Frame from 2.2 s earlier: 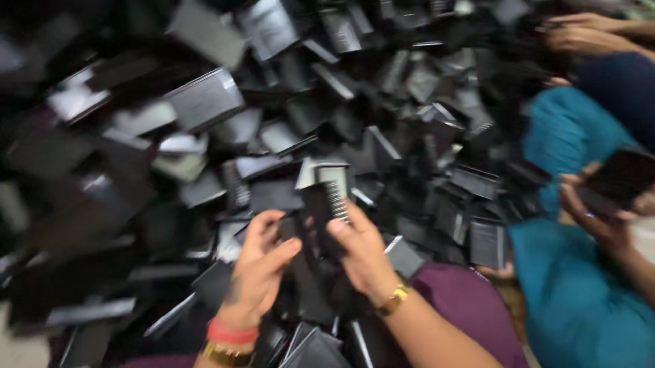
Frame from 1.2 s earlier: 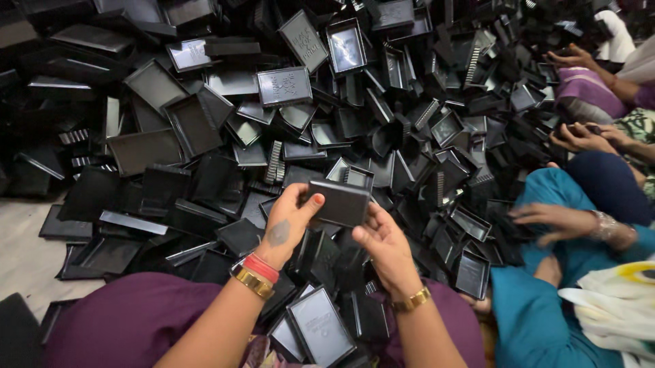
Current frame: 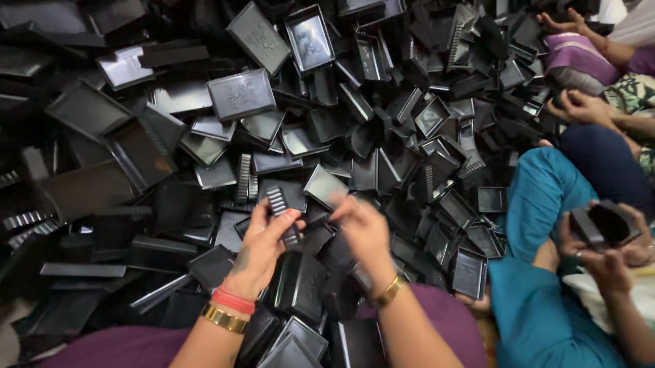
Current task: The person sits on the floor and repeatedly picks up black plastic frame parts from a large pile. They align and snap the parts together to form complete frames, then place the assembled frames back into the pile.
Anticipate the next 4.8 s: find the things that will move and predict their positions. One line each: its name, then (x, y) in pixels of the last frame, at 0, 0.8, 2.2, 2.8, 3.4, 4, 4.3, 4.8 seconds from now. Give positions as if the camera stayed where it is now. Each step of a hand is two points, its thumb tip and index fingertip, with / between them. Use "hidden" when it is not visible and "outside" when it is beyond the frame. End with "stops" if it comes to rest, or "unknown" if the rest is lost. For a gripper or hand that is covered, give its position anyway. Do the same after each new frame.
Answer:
black ribbed plastic tray: (283, 216) (307, 243) (340, 364) (340, 364) (340, 364) (340, 364) hidden hidden
black plastic lid: hidden (368, 181) (365, 174) (249, 206) (266, 211) (307, 218) (274, 203) (306, 230)
black ribbed plastic tray: hidden hidden hidden hidden (387, 179) (315, 215) (353, 190) (312, 227)
left hand: (288, 213)/(286, 199) (312, 234)/(308, 193) (300, 212)/(290, 190) (226, 199)/(255, 180) (232, 194)/(260, 173) (324, 220)/(317, 194) (292, 202)/(266, 178) (307, 224)/(283, 191)
right hand: (344, 223)/(337, 215) (331, 246)/(333, 212) (354, 191)/(378, 167) (397, 204)/(399, 201) (394, 187)/(401, 178) (344, 216)/(343, 188) (349, 207)/(368, 172) (317, 261)/(322, 213)

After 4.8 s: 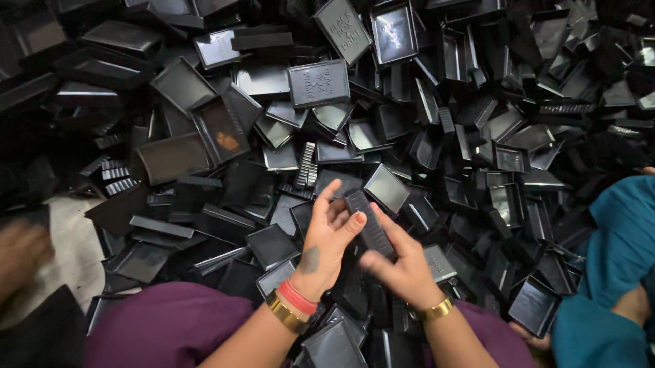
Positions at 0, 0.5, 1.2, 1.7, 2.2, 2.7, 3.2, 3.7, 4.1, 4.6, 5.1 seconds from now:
black ribbed plastic tray: (370, 224) (314, 359) (314, 359) hidden hidden hidden hidden hidden hidden hidden hidden
black ribbed plastic tray: hidden (376, 226) (397, 215) (403, 201) (409, 207) (378, 216) (375, 218) (372, 222) (339, 270) (339, 270) hidden
black plastic lid: hidden hidden hidden hidden (240, 114) (356, 209) (362, 220) (360, 227) hidden hidden hidden
black plastic lid: hidden hidden hidden hidden hidden hidden hidden hidden hidden (290, 161) (344, 205)
left hand: (361, 219)/(340, 182) (356, 242)/(359, 240) (314, 201)/(315, 191) (300, 167)/(284, 155) (252, 106)/(241, 92) (356, 220)/(350, 193) (358, 215)/(341, 183) (358, 210)/(341, 182) (290, 175)/(267, 161) (289, 174)/(281, 161) (300, 186)/(343, 177)
right hand: (365, 258)/(377, 211) (427, 207)/(415, 203) (384, 230)/(397, 191) (393, 203)/(403, 181) (405, 198)/(402, 185) (359, 235)/(384, 192) (374, 238)/(377, 204) (368, 246)/(378, 209) (424, 193)/(419, 186) (383, 220)/(388, 193) (375, 197)/(379, 181)

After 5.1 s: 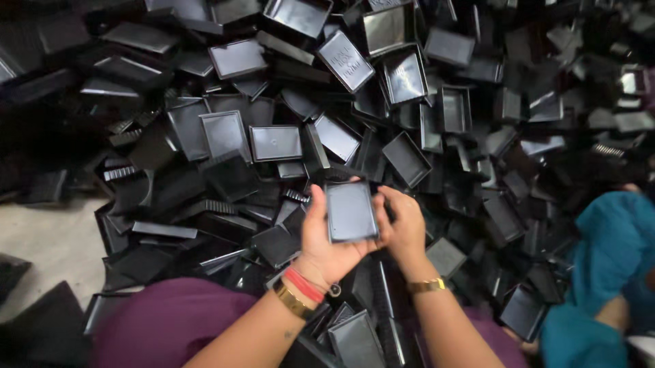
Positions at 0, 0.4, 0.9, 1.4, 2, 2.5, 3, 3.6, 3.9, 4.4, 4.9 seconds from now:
black plastic lid: (350, 211) (351, 212) (367, 217) hidden hidden hidden hidden hidden hidden hidden hidden
black ribbed plastic tray: (387, 208) (361, 185) (379, 218) (373, 252) (322, 232) (322, 232) hidden hidden hidden hidden hidden
black plastic lid: (276, 142) (276, 142) (276, 142) (276, 142) (275, 150) (338, 195) (355, 220) (367, 220) (357, 217) hidden hidden
black ribbed plastic tray: hidden hidden hidden hidden hidden (387, 211) (396, 210) (388, 214) (364, 211) (355, 318) hidden
left hand: (309, 191)/(350, 184) (338, 195)/(338, 178) (369, 225)/(352, 185) (367, 222)/(351, 212) (297, 159)/(290, 137) (338, 201)/(329, 169) (351, 208)/(345, 190) (360, 213)/(348, 182) (351, 202)/(338, 185) (337, 214)/(327, 191) (366, 210)/(366, 191)
right hand: (376, 204)/(381, 189) (375, 194)/(380, 175) (389, 234)/(388, 208) (407, 233)/(391, 224) (425, 220)/(428, 196) (390, 231)/(400, 208) (392, 219)/(406, 198) (391, 225)/(392, 202) (356, 255)/(374, 210) (415, 210)/(400, 207) (397, 228)/(373, 209)

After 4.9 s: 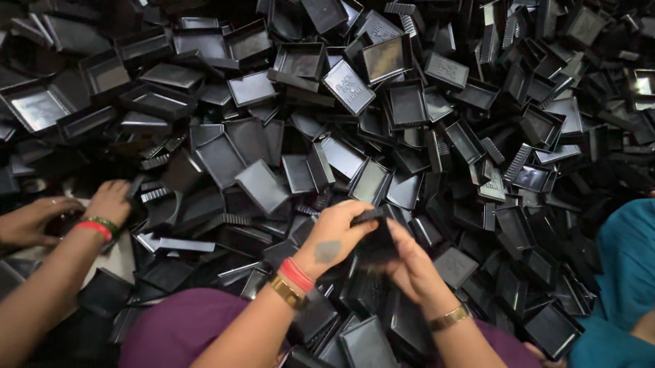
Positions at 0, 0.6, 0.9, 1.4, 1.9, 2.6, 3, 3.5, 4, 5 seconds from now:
black ribbed plastic tray: (375, 235) (424, 207) (387, 220) (373, 264) hidden hidden hidden hidden hidden hidden
black plastic lid: (319, 166) (334, 168) (374, 222) (365, 266) hidden hidden hidden hidden hidden hidden
black curved plastic lid: hidden hidden hidden hidden (419, 218) (405, 241) (421, 246) (430, 237) (423, 235) (382, 237)
left hand: (373, 222)/(373, 204) (342, 159)/(318, 150) (375, 234)/(353, 191) (379, 239)/(364, 236) (297, 202)/(289, 191) (233, 173)/(226, 168) (276, 172)/(273, 164) (242, 169)/(198, 132) (295, 185)/(301, 160) (378, 250)/(370, 204)
right hand: (406, 239)/(382, 222) (450, 210)/(413, 195) (396, 225)/(385, 205) (400, 271)/(372, 253) (411, 217)/(420, 203) (417, 221)/(401, 224) (441, 228)/(416, 232) (450, 221)/(423, 221) (442, 222)/(417, 216) (387, 251)/(379, 225)

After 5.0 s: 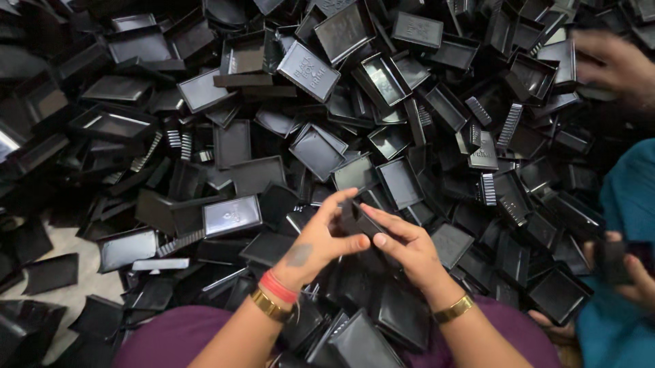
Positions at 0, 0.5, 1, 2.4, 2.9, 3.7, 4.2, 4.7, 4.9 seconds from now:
black curved plastic lid: (368, 225) (365, 242) hidden hidden hidden hidden hidden hidden hidden
black ribbed plastic tray: (354, 220) (369, 227) (284, 293) (284, 293) (284, 293) (284, 293) (284, 293) hidden hidden
black ribbed plastic tray: hidden hidden hidden (400, 200) (366, 214) (335, 254) stops
black plastic lid: hidden hidden hidden (361, 201) (359, 221) hidden hidden hidden hidden
black shallow plastic tray: hidden hidden hidden hidden hidden (433, 193) (463, 200) stops
black ribbed plastic tray: hidden hidden hidden hidden hidden hidden (432, 204) (374, 215) (368, 219)
left hand: (363, 241)/(352, 191) (358, 215)/(346, 215) (286, 200)/(262, 150) (360, 210)/(357, 174) (370, 206)/(352, 192) (292, 178)/(290, 176) (323, 240)/(330, 199) (369, 202)/(366, 181) (347, 188)/(350, 181)
right hand: (375, 238)/(366, 211) (371, 248)/(360, 232) (443, 164)/(450, 154) (404, 209)/(410, 182) (369, 238)/(373, 213) (449, 188)/(468, 162) (422, 221)/(453, 188) (387, 229)/(383, 194) (371, 256)/(377, 199)

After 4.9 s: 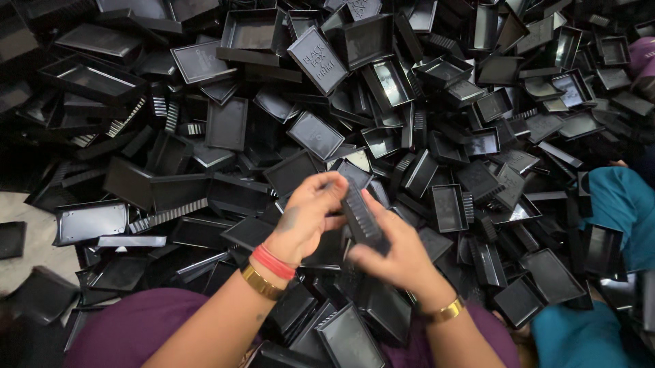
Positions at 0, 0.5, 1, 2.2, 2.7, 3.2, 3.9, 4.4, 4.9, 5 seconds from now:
black flat plastic piece: (292, 174) (292, 174) (302, 166) (349, 189) (353, 195) (351, 197) hidden hidden hidden hidden
black ribbed plastic tray: (361, 215) (353, 198) (306, 305) stops
black ribbed plastic tray: hidden hidden (420, 170) (381, 194) (366, 187) (362, 187) (359, 241) stops
black ribbed plastic tray: hidden hidden hidden hidden hidden hidden hidden (290, 162) (331, 156) (338, 166)
black plastic lid: hidden hidden hidden (419, 170) (419, 170) (419, 170) (419, 170) (421, 167) (405, 170) (387, 182)
left hand: (340, 182)/(340, 176) (337, 185)/(336, 184) (303, 184)/(286, 150) (344, 193)/(349, 163) (355, 196)/(347, 167) (355, 197)/(344, 177) (337, 190)/(336, 193) (307, 177)/(281, 165) (326, 170)/(312, 130) (340, 184)/(320, 137)
right hand: (356, 251)/(368, 196) (365, 221)/(372, 193) (394, 175)/(422, 166) (381, 204)/(377, 179) (354, 232)/(368, 189) (357, 232)/(371, 196) (424, 187)/(404, 191) (400, 178)/(418, 181) (416, 199)/(411, 176) (399, 204)/(394, 178)

